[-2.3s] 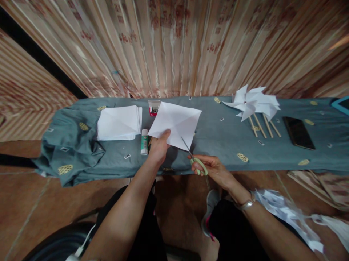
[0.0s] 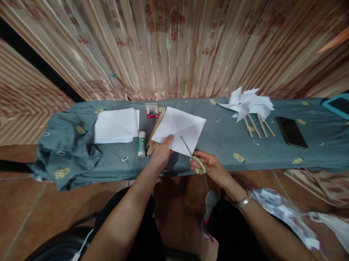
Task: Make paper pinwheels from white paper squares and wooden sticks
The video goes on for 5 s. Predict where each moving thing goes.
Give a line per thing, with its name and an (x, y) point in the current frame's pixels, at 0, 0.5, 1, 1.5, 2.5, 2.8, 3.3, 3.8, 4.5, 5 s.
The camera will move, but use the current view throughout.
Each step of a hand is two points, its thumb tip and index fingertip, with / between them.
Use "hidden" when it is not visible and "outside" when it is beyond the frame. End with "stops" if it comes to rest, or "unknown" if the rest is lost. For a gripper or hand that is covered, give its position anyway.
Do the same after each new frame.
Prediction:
creased white paper square: (179, 130) (181, 131) (180, 131) (175, 130) (188, 127) (166, 118) (168, 119) (171, 119) stops
green-handled scissors: (193, 157) (194, 156) (193, 157) (228, 148) (215, 131) (199, 150) (194, 158) stops
left hand: (174, 136)/(170, 127) (175, 137)/(171, 127) (176, 135)/(172, 127) (172, 135)/(168, 127) (196, 139)/(190, 133) (174, 131)/(165, 122) (176, 134)/(166, 121) (177, 135)/(170, 124) (179, 137)/(172, 125) (179, 136)/(173, 127)
right hand: (190, 165)/(190, 157) (190, 165)/(193, 161) (188, 164)/(190, 163) (228, 154)/(218, 149) (203, 134)/(205, 132) (197, 151)/(190, 152) (194, 163)/(186, 164) (195, 164)/(187, 165) (193, 166)/(186, 164) (192, 169)/(186, 164)

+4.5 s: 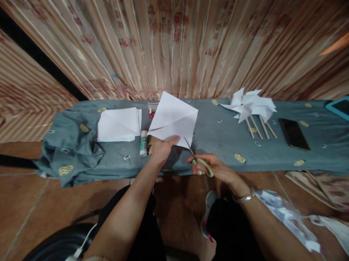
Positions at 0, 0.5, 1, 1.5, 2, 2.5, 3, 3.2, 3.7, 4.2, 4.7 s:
creased white paper square: (174, 119) (174, 119) (174, 119) (177, 121) (178, 123) (180, 124) (181, 125) stops
left hand: (181, 137)/(174, 125) (181, 136)/(175, 127) (181, 137)/(174, 128) (184, 139)/(177, 129) (185, 140)/(177, 127) (186, 141)/(180, 131) (187, 142)/(181, 130) (187, 142)/(181, 131) (188, 143)/(182, 136) stops

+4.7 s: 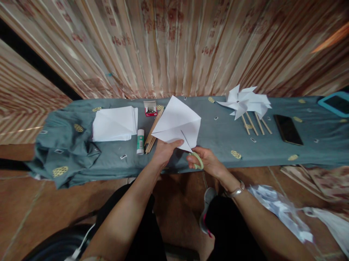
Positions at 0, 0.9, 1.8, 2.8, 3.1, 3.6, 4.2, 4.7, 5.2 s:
creased white paper square: (178, 124) (189, 140) (186, 126) (178, 113) (180, 115) (180, 117) (177, 117) (175, 116) (173, 116)
green-handled scissors: (193, 153) (221, 136) (205, 136) (189, 160) (190, 159) (190, 159) (189, 159) stops
left hand: (185, 141)/(179, 132) (187, 153)/(187, 146) (187, 139)/(182, 132) (180, 132)/(175, 126) (182, 133)/(177, 128) (182, 134)/(178, 129) (181, 133)/(175, 129) (179, 133)/(173, 129) (178, 133)/(172, 127)
right hand: (185, 160)/(187, 158) (210, 142)/(212, 134) (194, 142)/(198, 141) (182, 164)/(180, 168) (183, 162)/(181, 167) (183, 162)/(181, 166) (182, 163)/(180, 165) (180, 165)/(179, 164) (177, 165)/(178, 163)

